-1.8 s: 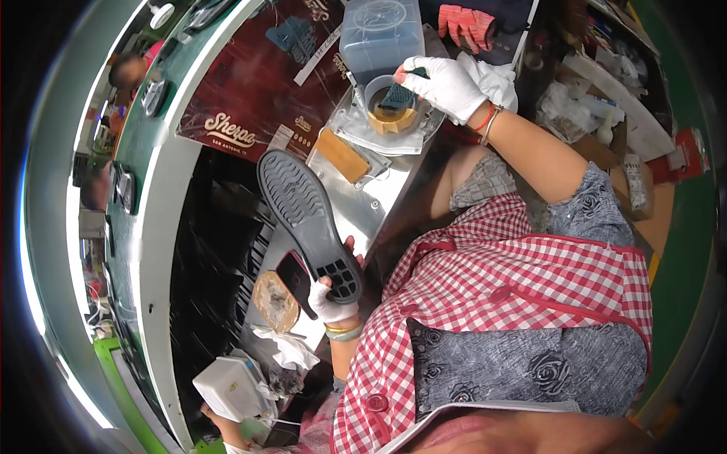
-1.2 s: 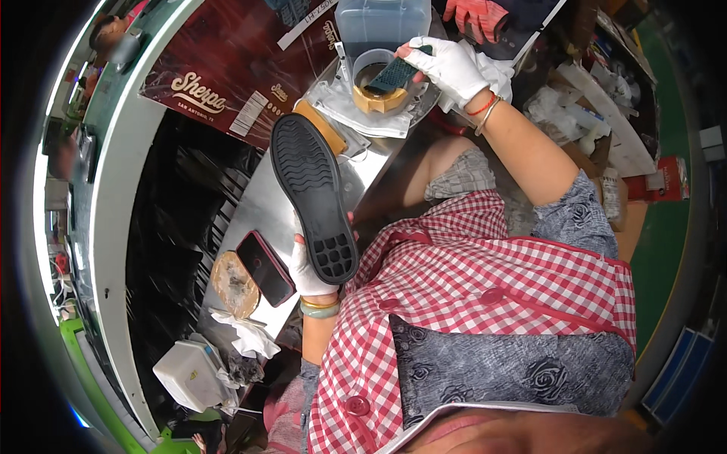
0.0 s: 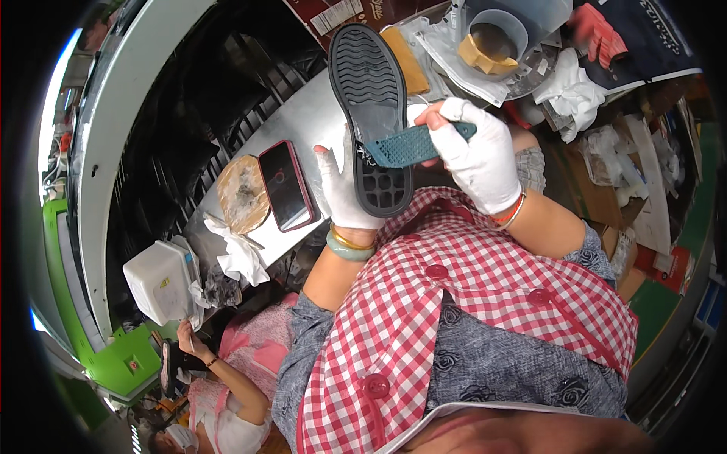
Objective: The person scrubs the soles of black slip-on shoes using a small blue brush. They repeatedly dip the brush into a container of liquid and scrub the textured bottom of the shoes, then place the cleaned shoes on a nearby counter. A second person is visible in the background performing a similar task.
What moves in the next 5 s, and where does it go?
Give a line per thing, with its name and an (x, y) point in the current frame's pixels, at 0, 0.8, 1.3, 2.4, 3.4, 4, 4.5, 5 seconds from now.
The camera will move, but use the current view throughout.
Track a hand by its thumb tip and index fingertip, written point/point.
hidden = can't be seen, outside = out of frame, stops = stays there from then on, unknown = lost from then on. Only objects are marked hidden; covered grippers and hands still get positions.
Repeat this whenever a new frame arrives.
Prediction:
black shoe sole: (375, 119) (393, 131) (396, 196) (302, 105) (367, 111) (383, 112) (397, 107) (385, 107)
small teal brush: (413, 145) (404, 190) (375, 202) (500, 54) (452, 97) (418, 100) (447, 53) (424, 117)
left hand: (312, 151)/(362, 121) (321, 143)/(383, 122) (328, 135)/(396, 132) (285, 163)/(296, 124) (328, 154)/(376, 130) (345, 158)/(402, 128) (362, 185)/(413, 146) (349, 170)/(398, 139)
right hand: (427, 116)/(420, 124) (412, 165)/(407, 170) (362, 182)/(371, 185) (546, 39)/(523, 39) (498, 62)/(475, 72) (448, 78)/(429, 83) (478, 34)/(456, 35) (452, 89)/(434, 99)

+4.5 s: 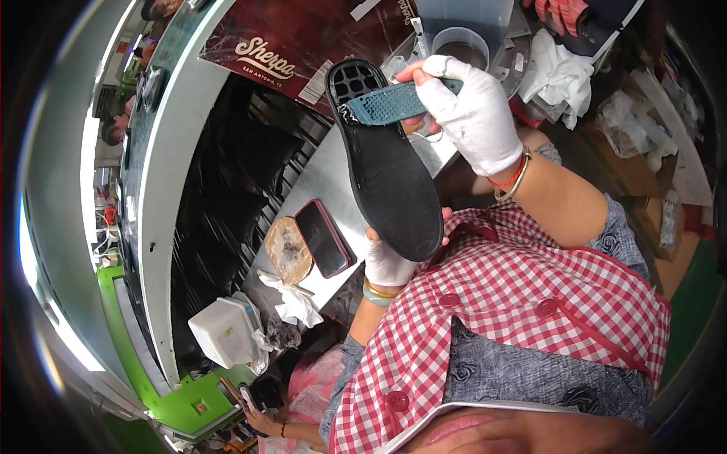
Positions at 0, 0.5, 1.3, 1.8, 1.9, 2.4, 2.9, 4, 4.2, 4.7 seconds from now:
black shoe sole: (384, 159) (376, 160) (377, 174) (375, 226) (368, 232) (357, 220) (357, 218) (362, 189) (362, 178) (365, 183)
small teal brush: (396, 103) (401, 165) (405, 229) (353, 254) (346, 255) (351, 232) (362, 214) (371, 175) (371, 236) (483, 49)
left hand: (364, 237)/(413, 187) (356, 224)/(400, 183) (339, 220)/(384, 190) (322, 226)/(362, 209) (320, 225)/(357, 211) (312, 213)/(340, 214) (311, 211)/(321, 212) (315, 226)/(357, 205) (317, 217)/(356, 199) (327, 227)/(364, 204)
right hand: (416, 74)/(401, 82) (414, 134)/(405, 146) (404, 207)/(399, 210) (337, 244)/(343, 245) (328, 247)/(335, 246) (336, 218)/(344, 219) (346, 204)/(352, 204) (390, 181)/(380, 172) (384, 232)/(371, 228) (488, 33)/(487, 33)

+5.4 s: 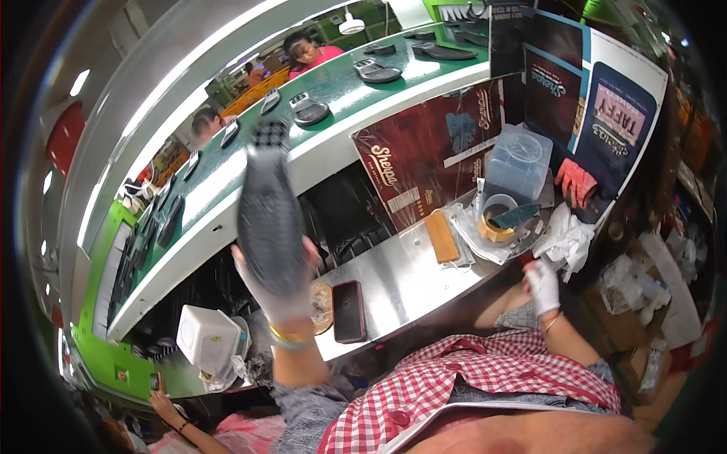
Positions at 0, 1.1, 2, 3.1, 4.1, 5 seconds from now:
left hand: (240, 238)/(274, 209) (392, 233)/(397, 241) (402, 236)/(406, 236) (416, 242)/(418, 240) (426, 239)/(429, 239) (427, 242)/(429, 239)

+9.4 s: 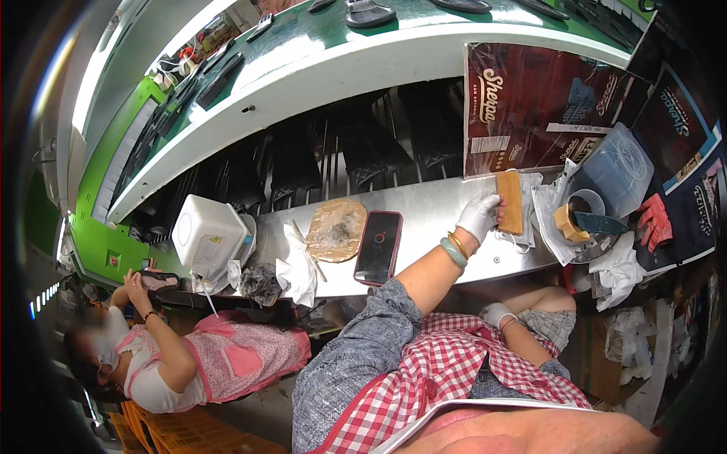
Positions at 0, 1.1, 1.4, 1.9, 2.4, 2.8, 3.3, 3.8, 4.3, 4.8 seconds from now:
left hand: (496, 196)/(498, 196) (495, 201)/(497, 197) (496, 197)/(498, 197) (500, 200)/(503, 199) (499, 203)/(504, 198) (497, 204)/(499, 187) (497, 200)/(502, 191) (498, 200)/(503, 191) (498, 199)/(503, 192) (506, 197)/(512, 190)

